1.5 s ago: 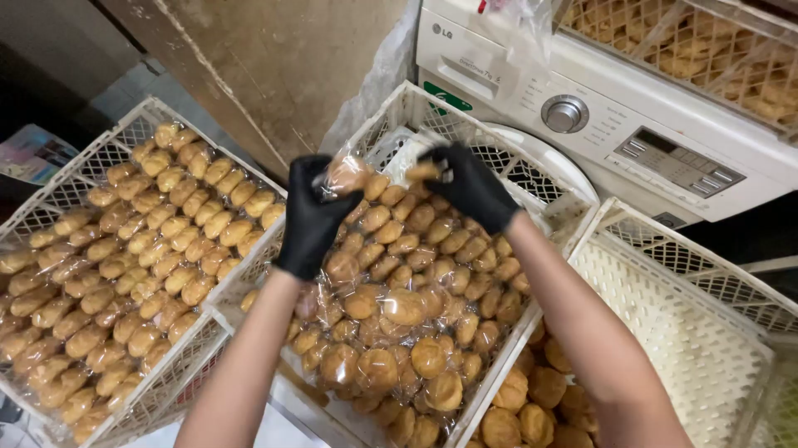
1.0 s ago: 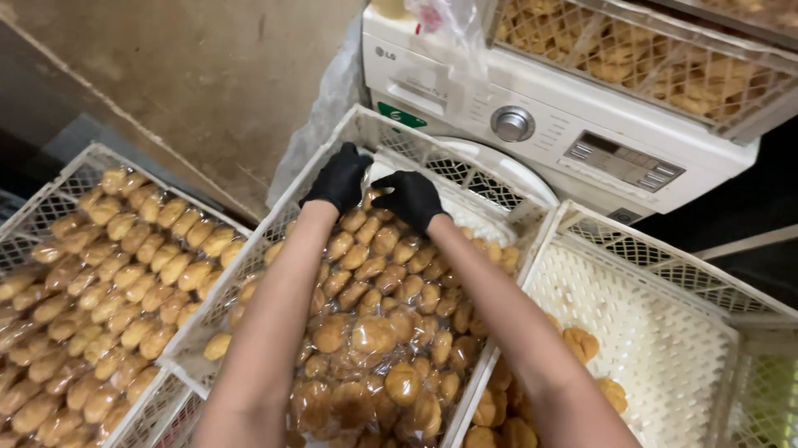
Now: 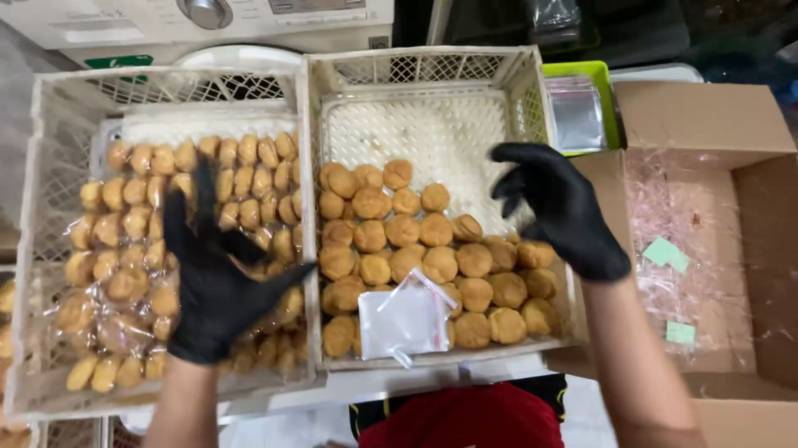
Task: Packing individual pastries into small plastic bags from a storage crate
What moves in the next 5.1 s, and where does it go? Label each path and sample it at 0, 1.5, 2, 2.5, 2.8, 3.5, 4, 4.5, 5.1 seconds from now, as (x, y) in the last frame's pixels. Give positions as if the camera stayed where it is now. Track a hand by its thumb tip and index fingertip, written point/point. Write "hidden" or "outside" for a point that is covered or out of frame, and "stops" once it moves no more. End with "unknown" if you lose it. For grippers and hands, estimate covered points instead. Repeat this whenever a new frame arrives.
round golden pastry: (465, 228) hidden (466, 219) (496, 251) (511, 284) (487, 288) (492, 267) (505, 273) (497, 283)
small clear plastic bag: (411, 314) (446, 326) (495, 336) (565, 350) (426, 301) (480, 310) (474, 303) (508, 293) (502, 296)
left hand: (312, 257)/(268, 268) (399, 311)/(408, 297) unknown
right hand: (517, 236)/(502, 152) (460, 215)/(459, 203) (458, 227)/(468, 219) (506, 277)/(503, 231) (524, 309)/(524, 266) (527, 295)/(533, 267) (526, 278)/(535, 248) (528, 283)/(535, 253) (527, 296)/(525, 271)

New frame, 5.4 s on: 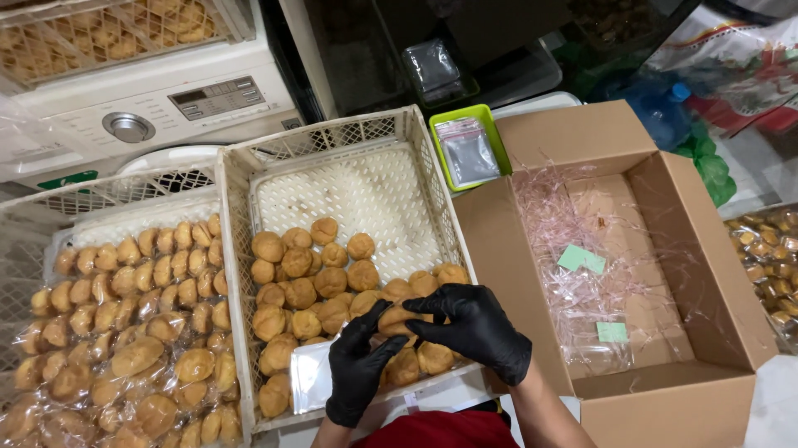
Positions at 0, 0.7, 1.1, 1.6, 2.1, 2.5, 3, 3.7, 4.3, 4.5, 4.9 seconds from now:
round golden pastry: (399, 320) (396, 332) (393, 327) (391, 326) (391, 334) (426, 355) (427, 353) (417, 347) (349, 370) (163, 332) (136, 339)
small clear plastic bag: (391, 330) (392, 334) (391, 330) (389, 330) (391, 331) (427, 350) (427, 351) (417, 345) (349, 366) (163, 332) (136, 339)
left hand: (405, 340)/(384, 304) (411, 344)/(401, 318) (403, 334)/(390, 314) (403, 335)/(388, 303) (406, 325)/(394, 292) (434, 341)/(429, 307) (425, 336)/(427, 304) (409, 323)/(418, 308) (345, 368)/(336, 325) (166, 344)/(141, 306) (357, 359)/(327, 342)
right hand: (413, 324)/(408, 304) (411, 333)/(408, 321) (409, 327)/(403, 308) (404, 326)/(402, 307) (407, 311)/(406, 297) (431, 300)/(442, 300) (621, 227)/(629, 209) (433, 347)/(444, 327) (421, 348)/(408, 342) (451, 297)/(440, 292) (400, 286)/(399, 277)

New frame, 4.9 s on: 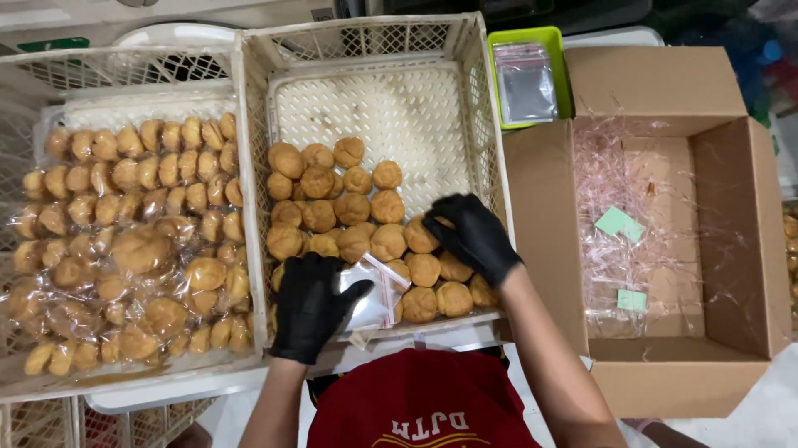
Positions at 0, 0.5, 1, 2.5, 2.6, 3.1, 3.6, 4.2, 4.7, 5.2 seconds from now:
round golden pastry: (388, 174) (385, 169) (401, 169) (445, 251) (441, 254) (440, 262) (442, 270) (439, 280) (432, 295) (415, 287)
small clear plastic bag: (372, 292) (362, 293) (364, 283) (405, 250) (403, 252) (412, 257) (422, 271) (418, 278) (419, 288) (409, 288)
left hand: (372, 288)/(341, 267) (340, 273)/(344, 257) (330, 267)/(321, 249) (419, 273)/(425, 262) (418, 273)/(424, 259) (425, 275)/(427, 257) (435, 288)/(422, 254) (440, 298)/(427, 258) (444, 306)/(437, 280) (428, 303)/(426, 268)
right hand: (427, 220)/(426, 210) (375, 187)/(389, 158) (389, 185)/(395, 152) (447, 250)/(458, 235) (447, 249)/(458, 238) (442, 254)/(448, 242) (451, 291)/(454, 262) (458, 288)/(452, 269) (448, 294)/(439, 277) (435, 293)/(427, 281)

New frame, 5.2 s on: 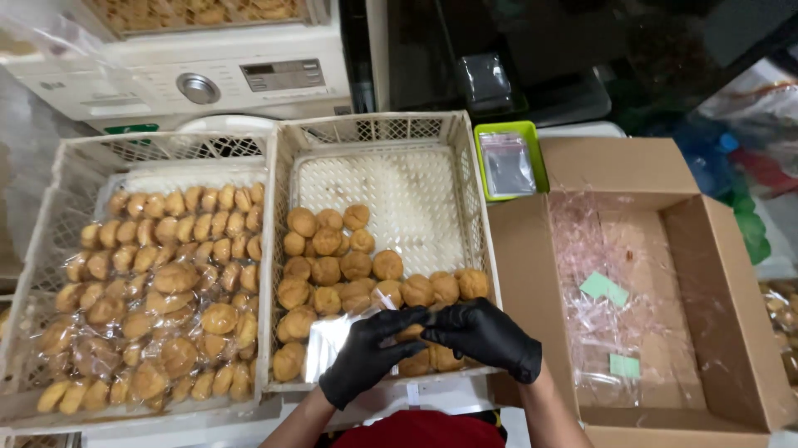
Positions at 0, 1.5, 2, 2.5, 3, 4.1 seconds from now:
small clear plastic bag: (401, 324) (422, 327) (410, 317) (417, 341) hidden hidden
small clear plastic bag: hidden hidden hidden (342, 344) (342, 344) (360, 329)
left hand: (421, 347)/(420, 313) (422, 316)/(427, 285) (411, 317)/(408, 275) (400, 318)/(414, 303) (258, 298)/(218, 257) (354, 302)/(353, 294)
right hand: (428, 337)/(421, 326) (647, 266)/(649, 279) (524, 289)/(514, 283) (434, 320)/(426, 306) (403, 271)/(406, 261) (399, 306)/(410, 271)

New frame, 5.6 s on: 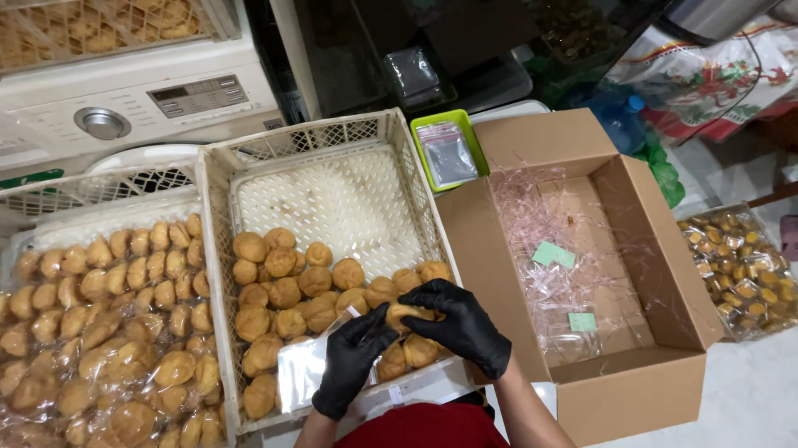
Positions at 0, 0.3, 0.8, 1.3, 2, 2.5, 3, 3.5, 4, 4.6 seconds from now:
round golden pastry: (408, 316) (405, 321) (400, 330) (393, 341) (414, 347) (407, 346) (393, 340) (392, 335) (361, 355) (377, 373)
small clear plastic bag: (374, 326) (379, 327) (383, 334) (386, 339) (415, 341) (405, 343) (389, 338) (386, 335) (355, 357) (378, 370)
left hand: (396, 336)/(386, 308) (397, 337)/(389, 312) (408, 346)/(397, 311) (416, 356)/(404, 319) (419, 328)/(412, 294) (403, 327)/(400, 292) (393, 322)/(390, 292) (377, 314)/(389, 299) (360, 324)/(365, 310) (365, 357)/(369, 352)
right hand: (406, 320)/(402, 297) (404, 332)/(395, 313) (412, 335)/(411, 327) (422, 337)/(410, 342) (408, 308)/(417, 300) (494, 273)/(481, 261) (575, 214)/(576, 208) (407, 331)/(415, 308) (399, 333)/(390, 300) (390, 354)/(385, 351)

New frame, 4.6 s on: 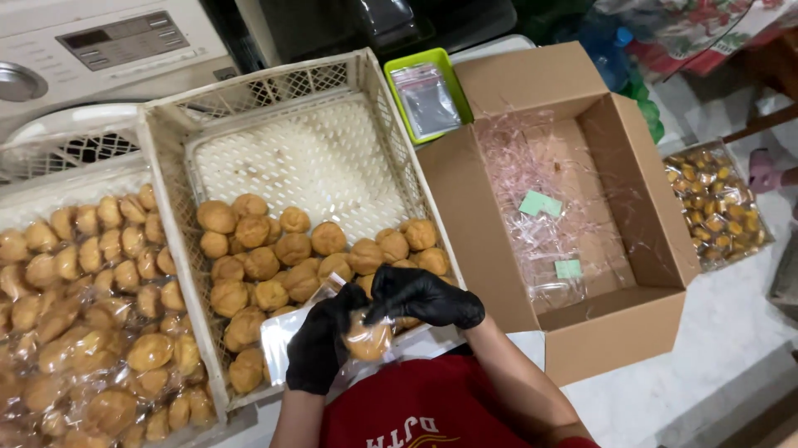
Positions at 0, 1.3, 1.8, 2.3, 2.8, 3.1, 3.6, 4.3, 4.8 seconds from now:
round golden pastry: (328, 239) (328, 239) (327, 242) (340, 310) (372, 268) (386, 269) (368, 271) (361, 305) (359, 309)
small clear plastic bag: hidden (317, 334) (333, 329) (318, 315) (333, 286) (340, 285) (347, 283) (345, 303) (349, 309)
left hand: (354, 322)/(358, 316) (161, 305)/(97, 303) (321, 302)/(305, 288) (316, 292)/(306, 287) (345, 297)/(346, 282) (343, 295)/(353, 280) (368, 292)/(349, 272) (367, 313)/(361, 289) (364, 302)/(356, 269)
right hand: (380, 318)/(374, 316) (397, 253)/(400, 243) (323, 241)/(325, 222) (332, 312)/(322, 279) (376, 250)/(391, 245) (389, 246)/(397, 249) (380, 275)/(382, 254) (393, 301)/(380, 288) (369, 273)/(367, 259)

